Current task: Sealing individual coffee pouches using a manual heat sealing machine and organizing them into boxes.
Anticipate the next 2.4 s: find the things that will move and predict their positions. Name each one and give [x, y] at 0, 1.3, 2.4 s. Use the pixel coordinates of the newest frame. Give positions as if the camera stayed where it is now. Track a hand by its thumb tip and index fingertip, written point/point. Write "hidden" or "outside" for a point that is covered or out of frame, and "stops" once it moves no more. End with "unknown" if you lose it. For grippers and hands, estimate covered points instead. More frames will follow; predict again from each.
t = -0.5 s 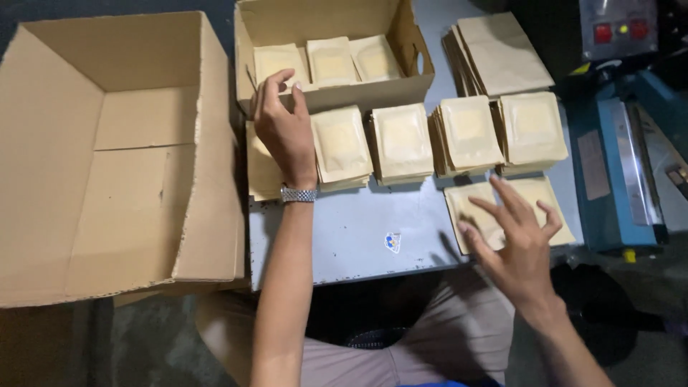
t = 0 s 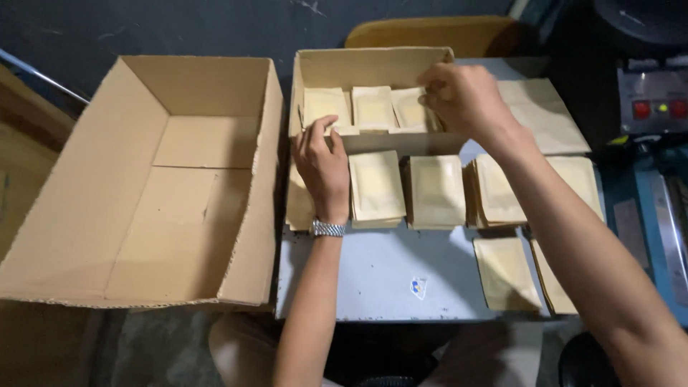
stack of tan coffee pouches: [412, 109] [411, 100] [446, 186]
left hand: [333, 133]/[335, 121] [333, 131]/[335, 119] [430, 173]/[416, 182]
right hand: [425, 100]/[422, 85] [420, 100]/[430, 77] [504, 160]/[485, 188]

